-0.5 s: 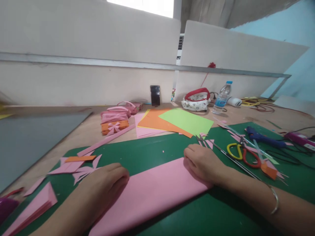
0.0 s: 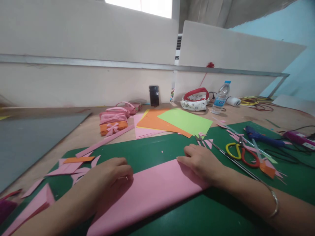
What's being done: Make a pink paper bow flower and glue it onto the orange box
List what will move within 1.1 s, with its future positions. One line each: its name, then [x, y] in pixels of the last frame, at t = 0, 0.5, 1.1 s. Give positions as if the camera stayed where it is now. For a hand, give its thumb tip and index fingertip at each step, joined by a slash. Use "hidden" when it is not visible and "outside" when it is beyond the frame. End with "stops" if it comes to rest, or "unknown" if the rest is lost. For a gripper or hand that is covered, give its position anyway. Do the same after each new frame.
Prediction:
large pink paper sheet: [154, 193] [157, 193] [160, 192]
left hand: [132, 176]/[127, 191] [155, 174]/[152, 185] [156, 207]/[161, 173]

